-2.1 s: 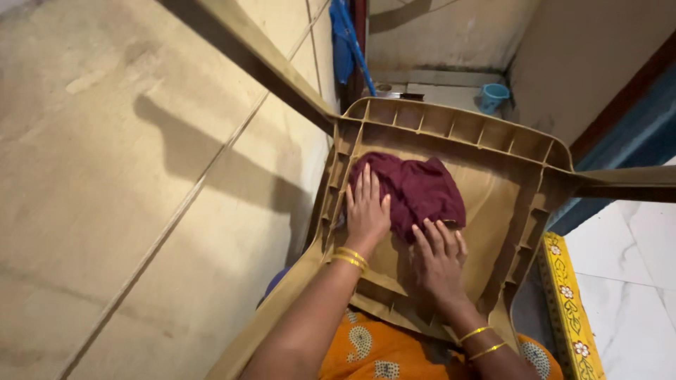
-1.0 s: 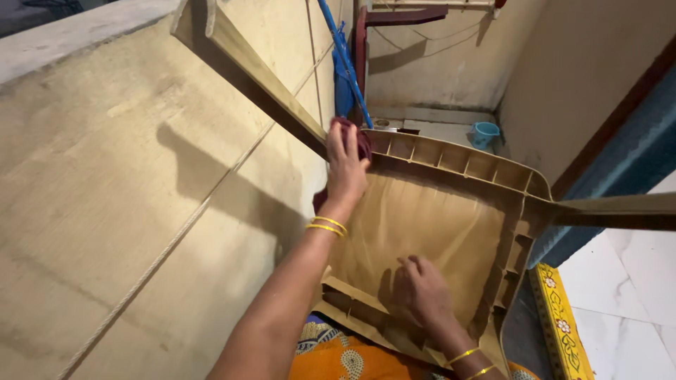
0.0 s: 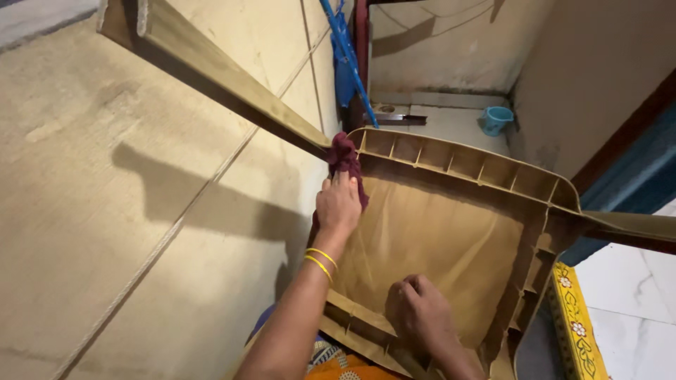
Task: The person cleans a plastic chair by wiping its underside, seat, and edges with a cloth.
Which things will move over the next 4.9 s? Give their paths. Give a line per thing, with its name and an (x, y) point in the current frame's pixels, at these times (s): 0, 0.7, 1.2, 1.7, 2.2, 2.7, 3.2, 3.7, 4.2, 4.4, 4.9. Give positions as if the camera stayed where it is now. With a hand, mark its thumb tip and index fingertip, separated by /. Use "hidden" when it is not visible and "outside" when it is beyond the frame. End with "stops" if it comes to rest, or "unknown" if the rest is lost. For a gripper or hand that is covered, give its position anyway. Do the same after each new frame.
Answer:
tan plastic chair: (433, 251) (430, 249) (432, 259) (427, 254) (412, 246) (413, 255) (409, 254) (412, 249) (420, 250) (413, 251) (414, 245)
maroon cloth: (344, 164) (343, 170) (410, 286) (463, 275) (507, 222) (481, 209) (497, 221) (474, 306) (387, 227) (347, 222) (342, 195)
left hand: (355, 179)/(345, 163) (357, 178)/(348, 188) (416, 268)/(407, 265) (341, 212)/(330, 200) (320, 233)/(320, 236) (318, 242)/(318, 246) (316, 242)/(315, 247) (310, 227)/(318, 225) (308, 229)/(320, 235) (313, 231)/(321, 239) (314, 230)/(322, 237)
right hand: (404, 302)/(400, 286) (404, 306)/(398, 287) (403, 301)/(405, 281) (520, 260)/(542, 247) (523, 199)/(548, 182) (476, 237)/(474, 206) (501, 234)/(506, 212) (457, 318)/(469, 318) (383, 205)/(383, 176) (342, 181)/(330, 164) (331, 217)/(336, 206)

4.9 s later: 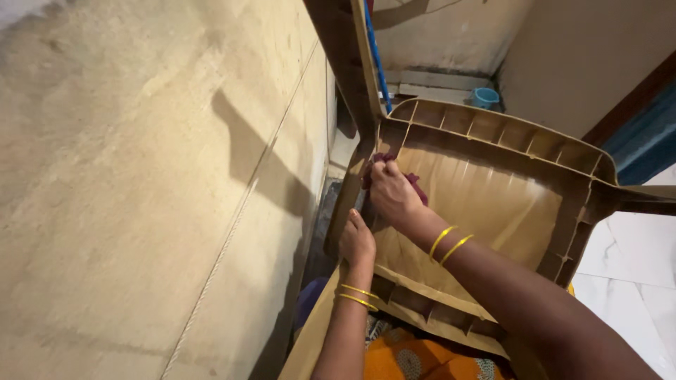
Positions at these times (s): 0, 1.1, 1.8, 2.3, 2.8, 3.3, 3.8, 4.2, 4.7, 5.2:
tan plastic chair: (465, 224) (464, 227) (461, 228) (467, 228) (470, 237) (478, 245) (478, 241) (468, 237) (468, 239) (490, 239)
maroon cloth: (393, 174) (367, 224) (393, 263) (488, 223) (452, 238) (532, 244) (629, 200) (598, 195) (585, 200) (525, 265)
left hand: (354, 211)/(356, 218) (332, 209)/(348, 204) (332, 213)/(347, 207) (396, 225)/(375, 201) (449, 229)/(434, 220) (574, 177)/(559, 173) (614, 240)/(636, 217) (584, 221)/(581, 208) (582, 222)/(577, 216) (568, 222)/(554, 216)
right hand: (382, 196)/(385, 185) (368, 226)/(374, 219) (395, 242)/(370, 248) (486, 196)/(491, 179) (468, 284)/(456, 261) (553, 247)/(557, 246) (568, 258)/(595, 248) (555, 259)/(579, 252) (571, 266)/(582, 257) (541, 296)/(533, 270)

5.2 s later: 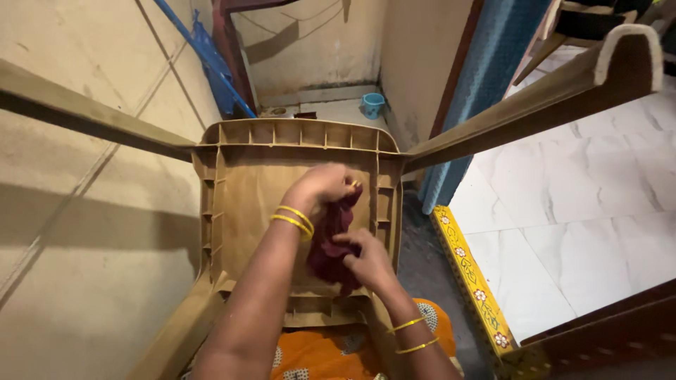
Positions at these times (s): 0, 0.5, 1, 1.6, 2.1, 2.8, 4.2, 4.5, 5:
tan plastic chair: (296, 224) (284, 228) (295, 225) (290, 228) (291, 228) (281, 225) (291, 226) (291, 230) (298, 232)
maroon cloth: (334, 237) (370, 236) (379, 243) (367, 241) (372, 251) (312, 157) (326, 193) (317, 218) (313, 236)
left hand: (358, 192)/(353, 189) (352, 214)/(351, 193) unknown
right hand: (348, 259)/(337, 239) (374, 244)/(381, 230) (388, 208)/(400, 207) (365, 206)/(388, 191) (382, 217)/(386, 214) (352, 118)/(351, 116) (326, 206)/(334, 181) (305, 245)/(318, 217) (317, 245)/(321, 219)

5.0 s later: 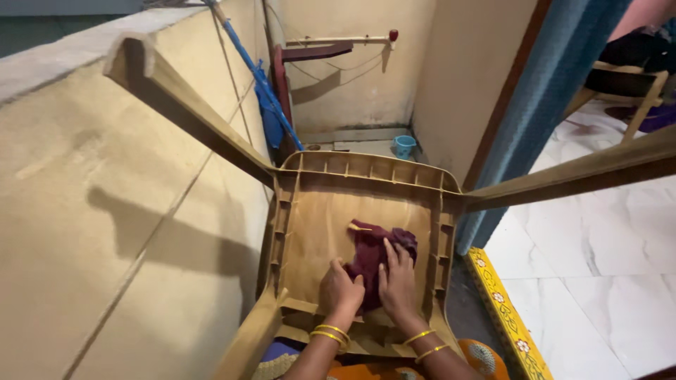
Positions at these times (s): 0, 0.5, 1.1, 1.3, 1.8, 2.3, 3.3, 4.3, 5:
tan plastic chair: (361, 251) (360, 247) (357, 247) (354, 244) (354, 243) (355, 249) (341, 248) (327, 249) (328, 251)
maroon cloth: (375, 256) (370, 250) (381, 191) (384, 192) (384, 196) (373, 194) (352, 207) (361, 167) (411, 174)
left hand: (359, 274)/(343, 260) (335, 216)/(329, 213) (360, 149)/(353, 141) (373, 160)/(356, 139) (374, 187)/(362, 152) (354, 129)/(346, 122) (331, 128)/(320, 150) (318, 133)/(303, 117) (317, 128)/(308, 156)
right hand: (382, 265)/(387, 240) (393, 251)/(405, 235) (374, 250)/(386, 221) (377, 250)/(389, 221) (377, 261)/(384, 233) (379, 262)/(381, 237) (390, 275)/(397, 255) (355, 136)/(359, 140) (425, 183)/(437, 164)

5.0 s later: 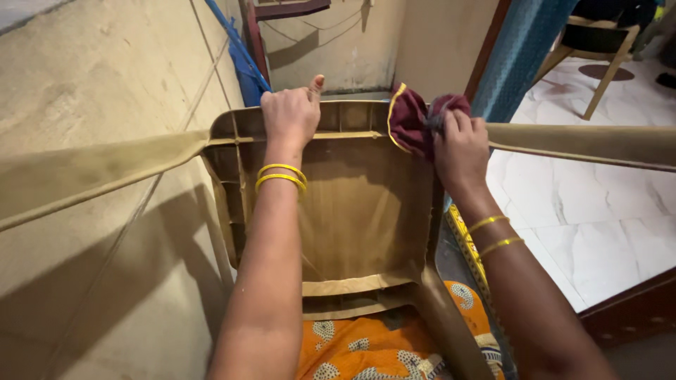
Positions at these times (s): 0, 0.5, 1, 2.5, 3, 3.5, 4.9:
maroon cloth: (420, 122) (372, 91) (403, 119) (404, 138) (411, 185) (422, 140) (416, 155)
left hand: (320, 77)/(308, 110) (333, 75)/(325, 110) (335, 84)/(324, 110) stops
right hand: (435, 131)/(447, 110) (377, 107)/(387, 88) (419, 120)/(412, 112) (355, 141)/(362, 133) (412, 179)/(415, 169) (405, 147)/(421, 129) (439, 81)/(450, 83)

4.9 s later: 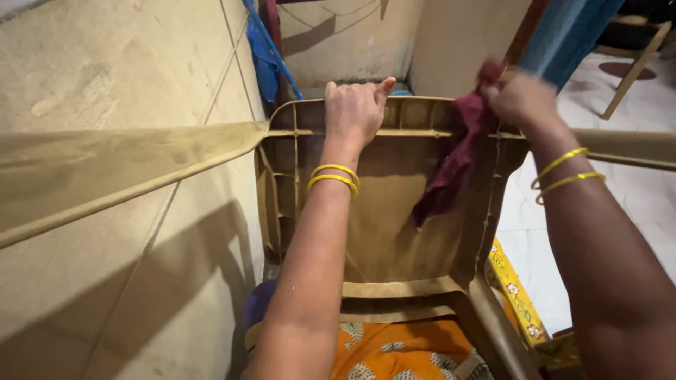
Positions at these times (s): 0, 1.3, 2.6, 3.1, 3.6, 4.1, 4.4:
tan plastic chair: (386, 211) (390, 219) (412, 214) (403, 213) (409, 216) (400, 214) (409, 215)
maroon cloth: (456, 153) (465, 170) (416, 166) (400, 137) (317, 139) (332, 154) (343, 143)
left hand: (390, 79)/(373, 105) (381, 78)/(365, 102) (396, 123)/(371, 103) (351, 74)/(343, 75) (296, 54)/(280, 49) (347, 91)/(336, 99) (407, 98)/(397, 105)
right hand: (490, 76)/(498, 79) (471, 92)/(474, 99) (422, 82)/(423, 89) (424, 80)/(427, 88) (424, 84)/(425, 83) (418, 87)/(430, 103) (419, 88)/(428, 102)

